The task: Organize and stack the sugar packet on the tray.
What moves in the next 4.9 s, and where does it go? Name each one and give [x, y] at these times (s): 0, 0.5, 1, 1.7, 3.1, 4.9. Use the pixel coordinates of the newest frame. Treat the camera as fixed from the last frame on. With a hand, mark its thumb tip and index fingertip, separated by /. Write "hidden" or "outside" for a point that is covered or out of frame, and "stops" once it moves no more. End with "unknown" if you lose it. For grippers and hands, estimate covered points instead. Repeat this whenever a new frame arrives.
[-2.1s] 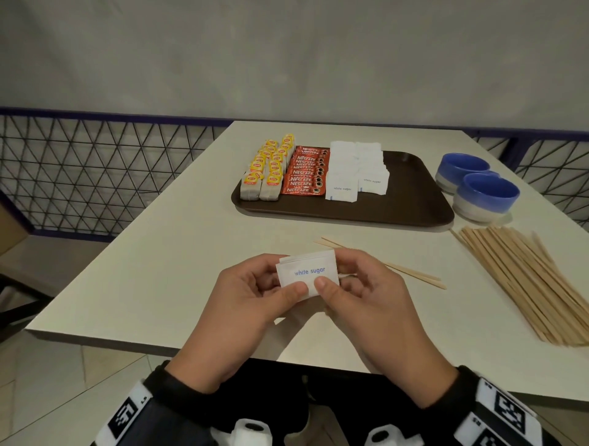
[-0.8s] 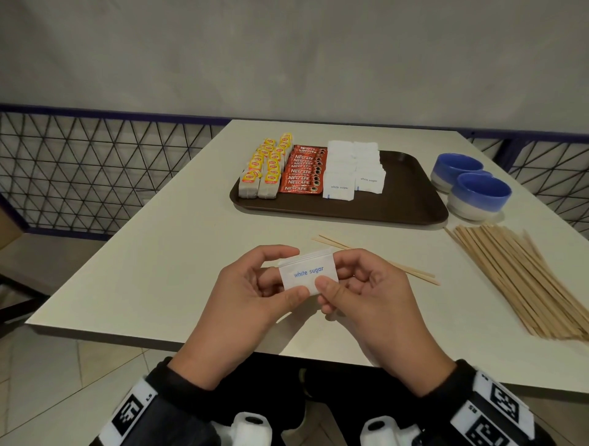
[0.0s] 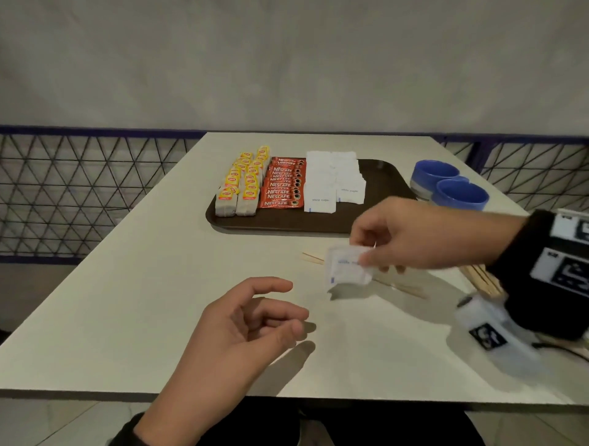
small stack of white sugar packets: [350, 267] [359, 202] [353, 201] stops
left hand: [302, 331]/[291, 293] [298, 316]/[291, 320] [294, 327]/[288, 316] [297, 323]/[287, 315] unknown
right hand: [357, 261]/[356, 260] [373, 199]/[367, 197] [356, 199]/[359, 187] [349, 205]/[357, 182] unknown

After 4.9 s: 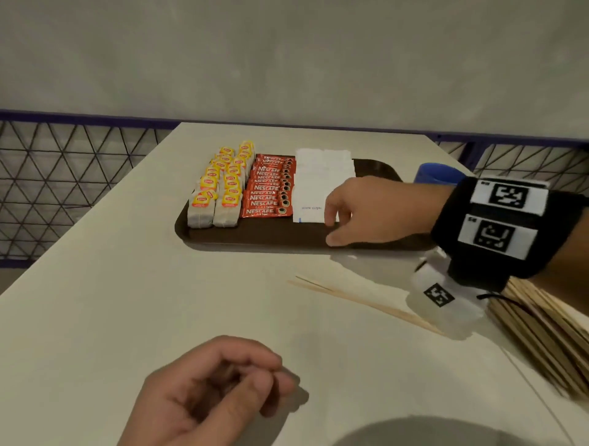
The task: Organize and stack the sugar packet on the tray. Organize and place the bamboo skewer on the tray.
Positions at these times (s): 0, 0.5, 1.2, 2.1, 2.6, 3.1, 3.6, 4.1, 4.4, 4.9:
few loose bamboo skewers: [368, 303] [384, 339] [575, 363] hidden hidden hidden hidden hidden hidden hidden
bundle of bamboo skewers: [543, 331] [543, 331] [543, 331] [512, 318] [431, 354] [389, 338] [565, 256] outside outside [515, 222]
single bamboo skewer: hidden hidden hidden hidden [402, 405] [402, 405] [438, 421] outside [362, 296] hidden
left hand: outside/[288, 408] [255, 384]/[270, 369] [261, 371]/[274, 367] [291, 390]/[310, 399] outside outside outside [371, 439]/[396, 425] [283, 428]/[290, 443] [214, 350]/[290, 331]
right hand: [324, 239]/[329, 228] [399, 330]/[402, 342] [540, 314]/[548, 309] [511, 346]/[501, 319] [425, 362]/[417, 347] [389, 351]/[403, 352] [485, 244]/[489, 238] [574, 240]/[512, 242] outside [334, 210]/[355, 254]

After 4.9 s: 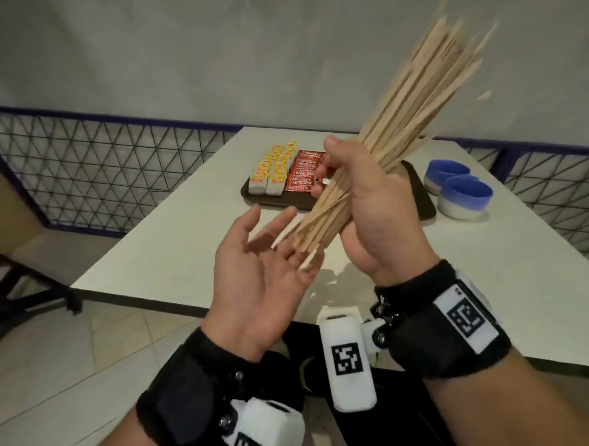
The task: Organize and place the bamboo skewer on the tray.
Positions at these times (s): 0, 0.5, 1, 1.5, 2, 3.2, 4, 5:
bundle of bamboo skewers: [382, 143] [304, 160] [288, 195] [286, 210] [310, 205] [336, 213] [330, 220] [326, 229]
left hand: [271, 209]/[305, 215] [245, 234]/[303, 223] [271, 244]/[299, 233] [285, 246]/[313, 229] [296, 251]/[314, 235] [368, 183]/[358, 151] [375, 150]/[369, 136] [374, 171]/[348, 180]
right hand: [324, 145]/[330, 161] [251, 181]/[266, 180] [242, 211]/[257, 188] [245, 223]/[257, 211] [277, 209]/[286, 199] [306, 221]/[303, 200] [297, 226]/[300, 195] [296, 254]/[303, 244]

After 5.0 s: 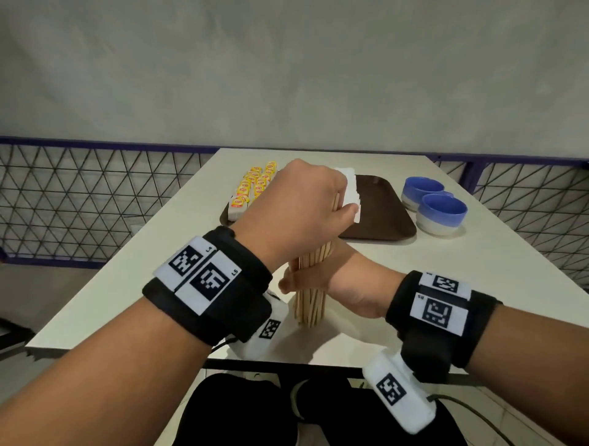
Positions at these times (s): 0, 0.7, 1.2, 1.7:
bundle of bamboo skewers: [313, 262] [309, 233] [313, 265] [310, 268]
left hand: [357, 201]/[332, 212] [362, 136]/[329, 155] [366, 190]/[342, 208] [383, 196]/[356, 213]
right hand: [283, 289]/[290, 278] [274, 284]/[285, 277] [280, 281]/[278, 267] [272, 282]/[277, 271]

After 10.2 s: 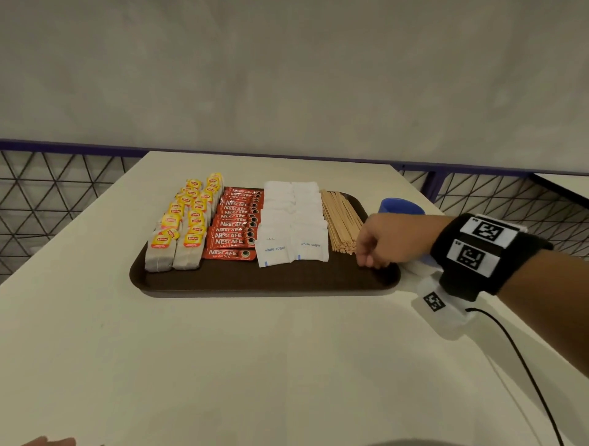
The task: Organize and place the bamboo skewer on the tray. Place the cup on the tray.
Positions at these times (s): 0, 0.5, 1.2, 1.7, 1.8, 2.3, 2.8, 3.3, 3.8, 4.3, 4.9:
brown serving tray: [267, 242] [267, 242] [267, 242] [267, 242] [267, 242] [267, 242] [277, 239] [272, 204] [274, 177] [275, 174] [279, 169]

